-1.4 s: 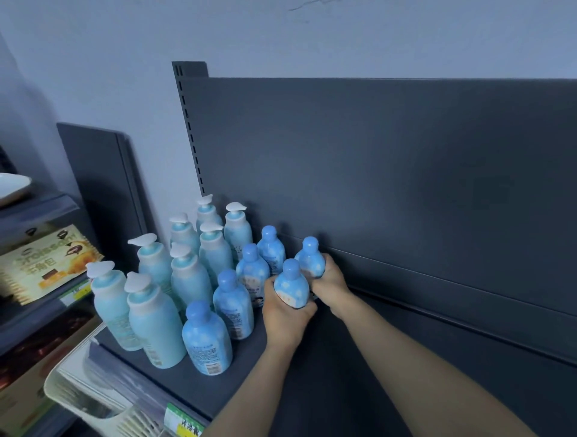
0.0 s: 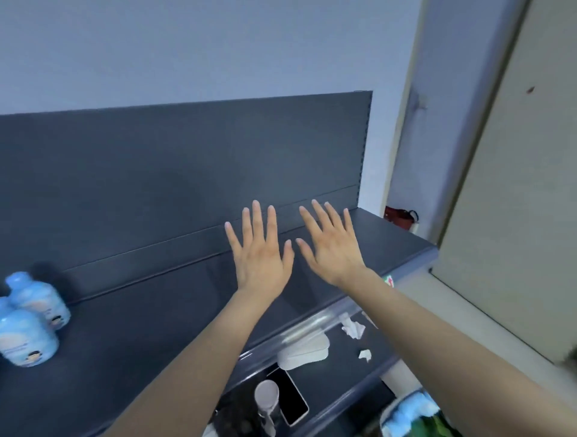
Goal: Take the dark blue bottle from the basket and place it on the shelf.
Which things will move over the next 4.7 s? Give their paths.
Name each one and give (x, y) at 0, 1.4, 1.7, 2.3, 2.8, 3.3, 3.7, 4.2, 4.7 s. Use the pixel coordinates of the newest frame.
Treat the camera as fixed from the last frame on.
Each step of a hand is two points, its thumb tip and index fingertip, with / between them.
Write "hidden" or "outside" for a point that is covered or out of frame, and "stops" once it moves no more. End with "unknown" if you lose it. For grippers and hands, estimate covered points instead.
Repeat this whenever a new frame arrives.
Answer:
small blue bottle: hidden hidden hidden (418, 404) (427, 420) (442, 378) (454, 318) (359, 286) (197, 316)
small blue bottle: hidden (455, 375) (455, 375) (455, 375) (449, 379) (490, 354) (518, 293) (429, 255) (241, 266)
left hand: (285, 241)/(266, 213) (464, 359)/(449, 335) (457, 399)/(436, 378) (418, 397)/(418, 411) (424, 410)/(421, 413) (464, 384)/(446, 380) (481, 316)/(451, 315) (387, 292)/(362, 279) (226, 311)/(200, 299)
right hand: (299, 237)/(305, 212) (491, 362)/(497, 335) (472, 386)/(469, 361) (449, 405)/(436, 379) (455, 412)/(443, 395) (471, 390)/(468, 373) (484, 325)/(483, 307) (395, 273)/(399, 257) (228, 279)/(231, 257)

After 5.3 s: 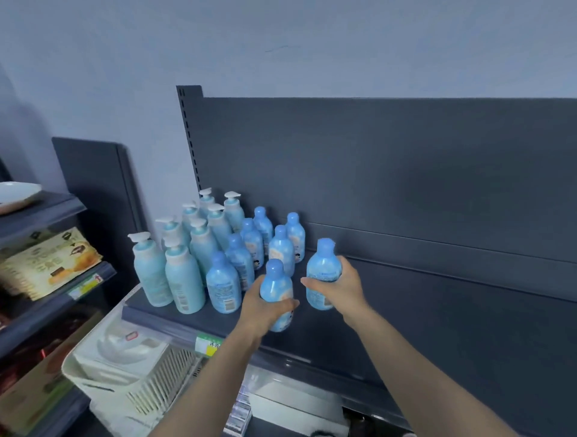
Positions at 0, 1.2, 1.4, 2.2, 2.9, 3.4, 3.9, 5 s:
small blue bottle: (277, 294) (261, 289) (259, 289) stops
small blue bottle: (324, 275) (278, 266) (276, 265) (276, 271) stops
left hand: (300, 302)/(284, 283) (280, 308)/(257, 283) (278, 307)/(254, 283) (370, 240)/(360, 214) outside unknown
right hand: (301, 280)/(320, 265) (268, 292)/(274, 265) (267, 292)/(272, 262) (389, 242)/(408, 223) outside unknown

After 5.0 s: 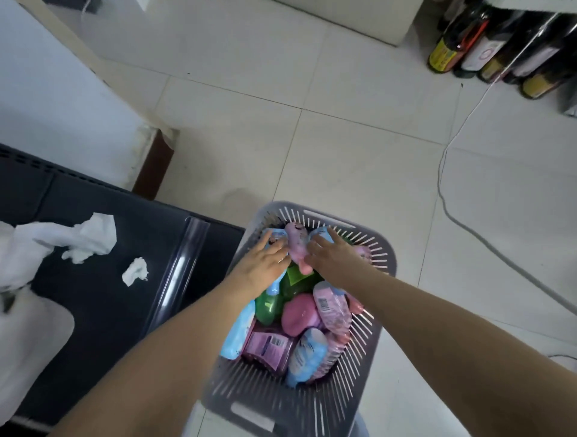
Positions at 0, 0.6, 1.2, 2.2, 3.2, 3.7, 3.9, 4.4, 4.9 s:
small blue bottle: (275, 261) (270, 281) (272, 314) hidden hidden hidden hidden hidden hidden
small blue bottle: (323, 243) (332, 263) (317, 264) hidden hidden hidden hidden hidden hidden
left hand: (262, 272)/(287, 249) (278, 271)/(289, 259) (239, 349)/(257, 303) unknown
right hand: (320, 265)/(305, 253) (326, 285)/(317, 274) (326, 290)/(322, 251) unknown

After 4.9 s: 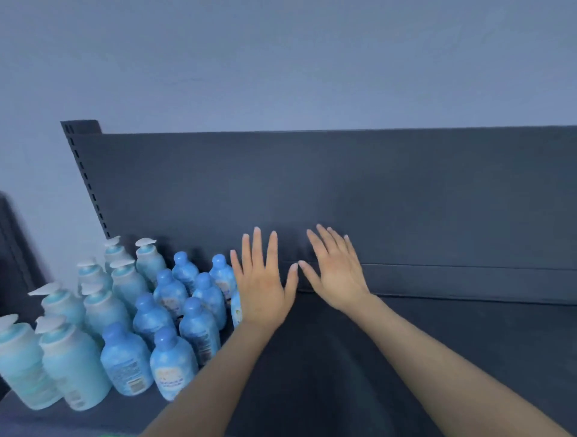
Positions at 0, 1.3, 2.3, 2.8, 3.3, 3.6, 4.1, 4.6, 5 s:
left hand: (292, 263)/(272, 235) outside outside outside outside outside outside outside outside
right hand: (302, 259)/(311, 231) outside outside outside outside outside outside outside outside

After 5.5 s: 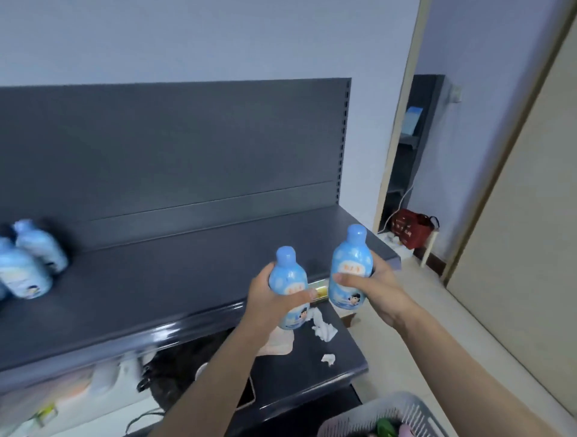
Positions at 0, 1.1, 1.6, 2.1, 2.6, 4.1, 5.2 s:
small blue bottle: (288, 287) outside outside outside outside hidden hidden
small blue bottle: (351, 268) (27, 270) (20, 283) outside outside hidden hidden
left hand: (315, 296)/(295, 276) (20, 302)/(0, 285) (14, 313)/outside (14, 307)/outside (9, 305)/outside (314, 260)/(315, 228) (422, 405)/(435, 374)
right hand: (333, 282)/(341, 259) (20, 290)/(34, 265) (20, 310)/(33, 275) outside/(0, 280) outside/(6, 279) (324, 260)/(348, 238) (448, 418)/(460, 388)

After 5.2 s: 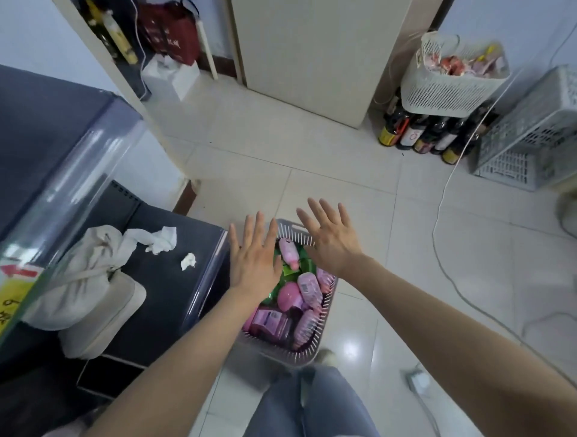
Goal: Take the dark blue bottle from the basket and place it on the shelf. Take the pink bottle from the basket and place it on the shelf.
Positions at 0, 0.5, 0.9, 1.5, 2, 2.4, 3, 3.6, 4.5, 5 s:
small pink bottle: (310, 291) (310, 291) (308, 286) (300, 298) (277, 281) (262, 261) (203, 229) hidden hidden hidden
small pink bottle: (325, 278) (325, 278) (326, 267) (328, 268) (309, 266) (296, 244) (258, 203) hidden hidden hidden
left hand: (280, 250)/(273, 213) (279, 299)/(295, 277) (306, 301)/(317, 286) (304, 296)/(304, 288) (279, 292)/(274, 278) (282, 266)/(273, 260) (237, 234)/(203, 217) unknown
right hand: (304, 241)/(299, 204) (315, 258)/(301, 244) (317, 268)/(312, 267) (316, 282)/(321, 267) (310, 276)/(302, 267) (289, 253)/(285, 245) (250, 222)/(244, 196) unknown

